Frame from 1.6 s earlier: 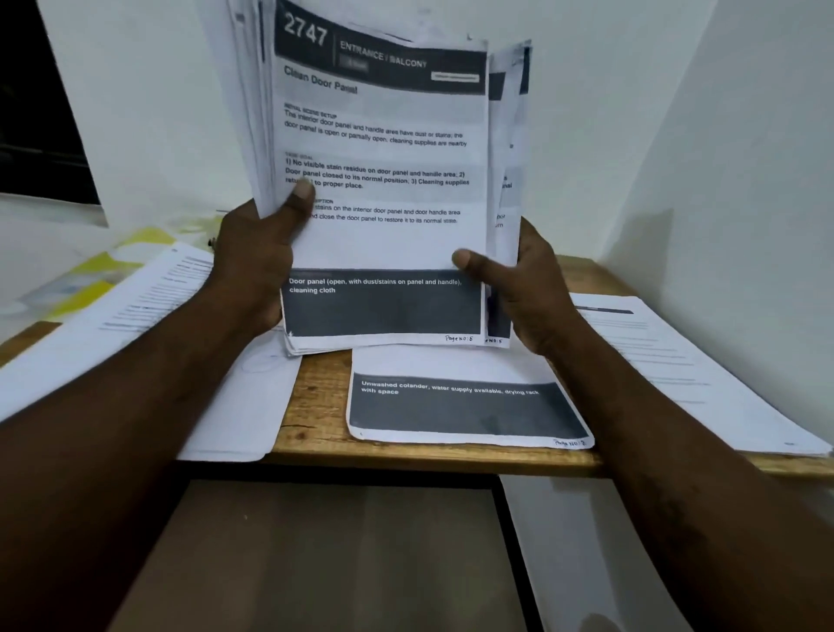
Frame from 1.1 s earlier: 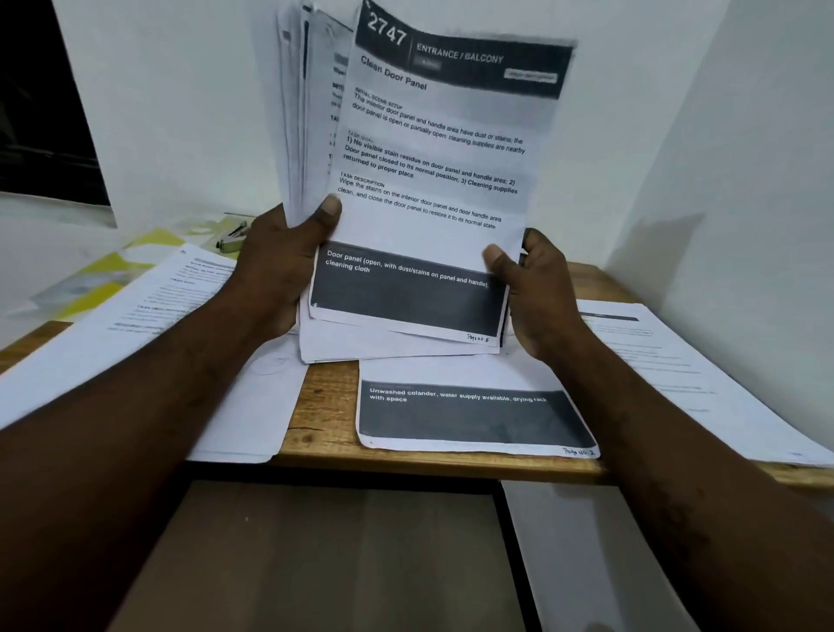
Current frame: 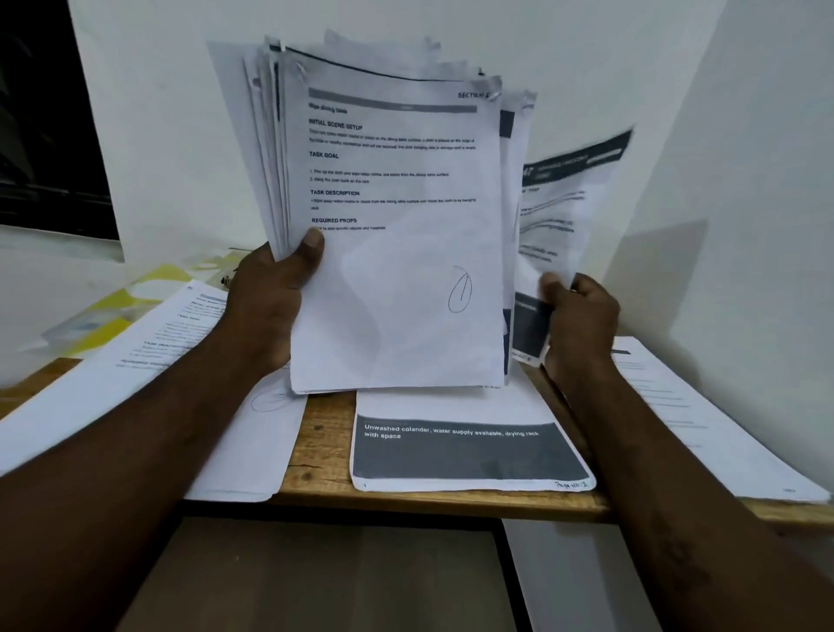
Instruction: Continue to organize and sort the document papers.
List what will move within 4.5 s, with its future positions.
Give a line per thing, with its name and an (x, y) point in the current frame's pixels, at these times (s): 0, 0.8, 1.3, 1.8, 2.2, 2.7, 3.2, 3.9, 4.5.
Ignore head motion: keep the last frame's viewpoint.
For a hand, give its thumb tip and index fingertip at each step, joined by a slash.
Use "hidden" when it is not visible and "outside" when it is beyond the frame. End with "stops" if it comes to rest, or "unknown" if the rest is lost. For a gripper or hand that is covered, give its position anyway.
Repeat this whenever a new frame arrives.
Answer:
stack of printed papers: (391, 222) (395, 234) (446, 193) (471, 181) (486, 176) (475, 227) (467, 258) (465, 250) (462, 251)
white sheet, Wipe dining table: (397, 228) (402, 237) (453, 193) (471, 181) (485, 180) (479, 232) (467, 264) (459, 249) (461, 255)
left hand: (317, 232)/(320, 229) (325, 239)/(329, 234) (370, 269)/(360, 237) (400, 243)/(374, 205) (391, 258)/(386, 234) (398, 285)/(369, 232) (397, 290)/(394, 274) (413, 282)/(408, 274) (419, 323)/(391, 310)
right hand: (543, 276)/(538, 285) (465, 302)/(473, 270) (496, 270)/(511, 243) (509, 256)/(531, 221) (520, 284)/(537, 243) (526, 308)/(548, 290) (500, 328)/(507, 308) (507, 304)/(511, 304) (504, 287)/(498, 293)

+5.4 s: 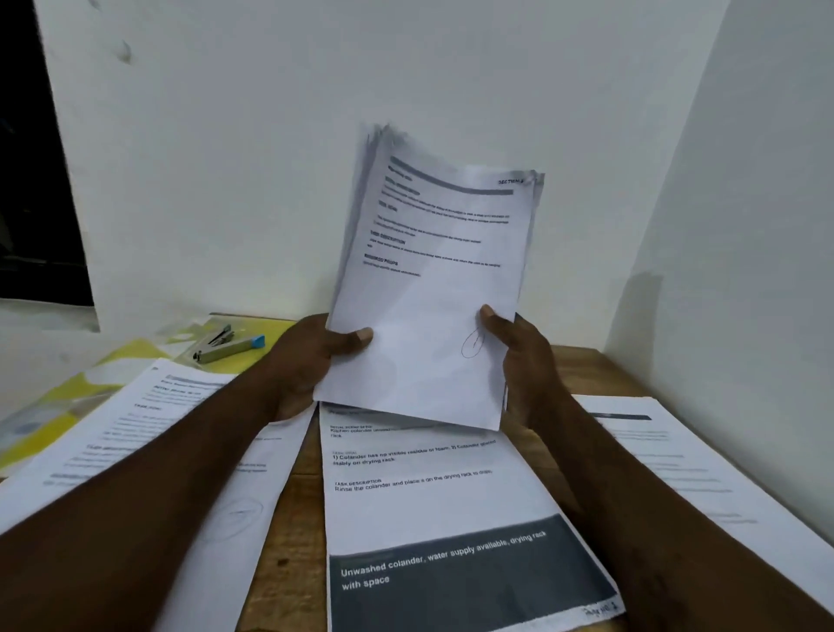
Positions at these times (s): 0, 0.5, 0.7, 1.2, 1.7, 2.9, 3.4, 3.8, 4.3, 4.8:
stack of printed papers: (430, 284) (426, 288) (425, 285) (385, 307) (389, 311) (403, 308) (387, 268) (386, 259) (412, 274) (410, 292)
white sheet, Wipe dining table: (433, 287) (426, 288) (428, 285) (467, 261) (458, 274) (545, 267) (593, 273) (530, 266) hidden hidden
white sheet with circled 2: hidden hidden hidden hidden hidden (410, 301) (397, 261) (397, 254) (425, 273) (443, 277)
left hand: (369, 337)/(372, 331) (371, 340)/(381, 338) (375, 342)/(381, 333) (361, 313)/(371, 324) (368, 314)/(375, 325) (358, 312)/(365, 320) (329, 284)/(331, 292) (327, 284)/(331, 289) (345, 297)/(348, 311) (366, 305)/(357, 295)
right hand: (480, 315)/(469, 310) (473, 322)/(472, 315) (477, 319)/(498, 306) (505, 302)/(498, 322) (485, 314)/(507, 315) (575, 313)/(576, 325) (607, 333)/(614, 321) (524, 303)/(521, 291) (492, 311)/(479, 302) (479, 315)/(489, 302)

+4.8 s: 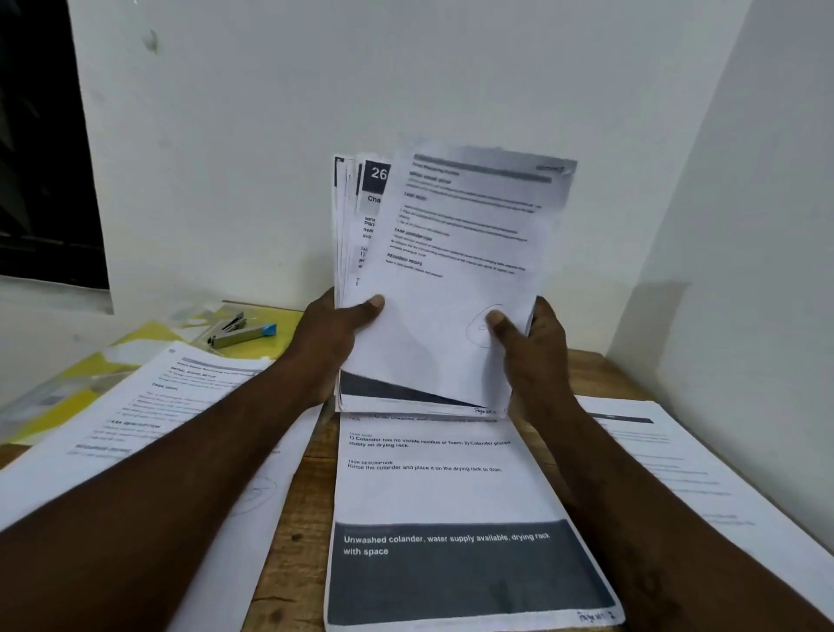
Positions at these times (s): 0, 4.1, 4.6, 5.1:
stack of printed papers: (424, 287) hidden hidden (367, 261)
white sheet, Wipe dining table: hidden (480, 296) (497, 336) (497, 326)
white sheet with circled 2: (456, 274) (393, 297) (463, 346) (454, 309)
right hand: (490, 312)/(501, 301) (487, 341)/(479, 330) (505, 359)/(498, 347) (487, 343)/(479, 332)

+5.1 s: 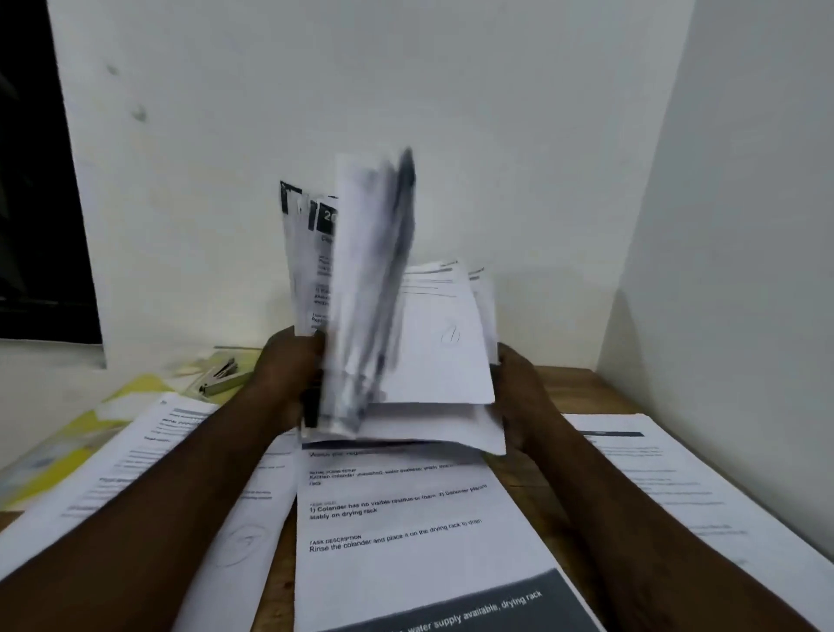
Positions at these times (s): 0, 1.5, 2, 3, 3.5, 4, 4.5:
stack of printed papers: (349, 300) (428, 277) (423, 308) (421, 312) (356, 276) (381, 294) (394, 306)
sheet 1426, colander task: (424, 534) (424, 534) (424, 534) (424, 534) (425, 549) (416, 500) (441, 518)
sheet 2659, Change Pillow Covers: hidden (432, 283) (423, 310) (421, 312) (358, 276) (384, 294) (397, 306)
left hand: (323, 332)/(339, 337) (379, 315)/(362, 284) (381, 349)/(375, 344) (375, 370)/(373, 353) (330, 336)/(319, 329) (348, 354)/(346, 340) (358, 361)/(347, 347)
right hand: (471, 370)/(463, 359) (460, 332)/(468, 307) (447, 366)/(442, 348) (448, 361)/(446, 351) (444, 471)/(430, 395) (445, 437)/(447, 395) (480, 389)/(466, 380)

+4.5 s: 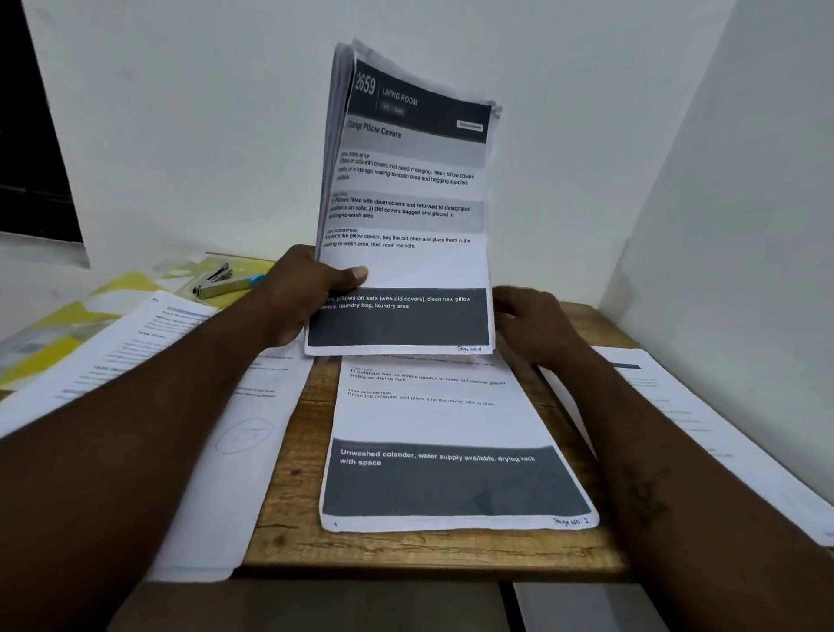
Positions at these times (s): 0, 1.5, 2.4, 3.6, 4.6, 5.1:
stack of printed papers: (407, 215) (395, 219) (369, 238) (372, 184) (398, 220) (406, 219)
sheet 2659, Change Pillow Covers: (409, 215) (569, 208) (451, 226) (562, 224) (511, 231) (525, 205)
sheet 3791, Refill dish soap: hidden (400, 219) (350, 218) (375, 191) (398, 220) (406, 217)
left hand: (365, 271)/(353, 258) (346, 220)/(356, 242) (359, 226)/(365, 250) (334, 229)/(346, 220) (351, 245)/(354, 237) (365, 240)/(361, 237)
right hand: (488, 311)/(474, 302) (585, 254)/(587, 255) (499, 260)/(499, 261) (578, 260)/(575, 264) (510, 229)/(502, 252) (479, 263)/(500, 269)

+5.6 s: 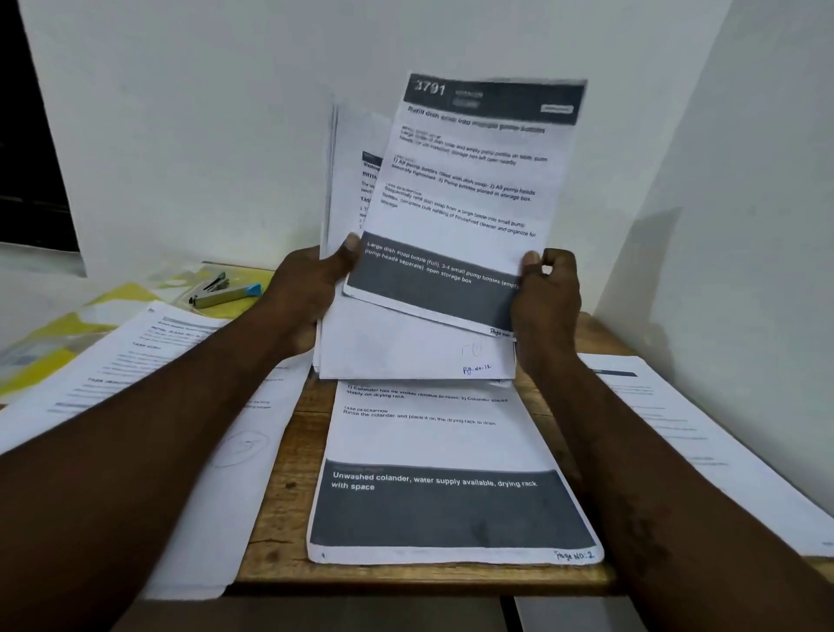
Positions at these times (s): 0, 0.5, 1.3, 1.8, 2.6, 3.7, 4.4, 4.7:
stack of printed papers: (384, 274) (365, 256) (303, 190) (291, 183) (348, 211) (375, 170) (393, 224) (375, 209)
sheet 3791, Refill dish soap: (463, 208) (459, 213) (482, 355) (446, 425) (443, 434) (438, 444) stops
left hand: (359, 229)/(366, 255) (349, 231)/(352, 246) (245, 205)/(248, 225) (232, 198)/(235, 206) (284, 210)/(282, 216) (320, 189)/(343, 198) (332, 225)/(344, 232) (319, 218)/(330, 223)
right hand: (538, 253)/(533, 259) (527, 251)/(528, 279) (562, 347)/(552, 326) (531, 408)/(522, 394) (511, 411)/(521, 409) (434, 298)/(418, 311) (520, 297)/(520, 273) (559, 260)/(560, 235)

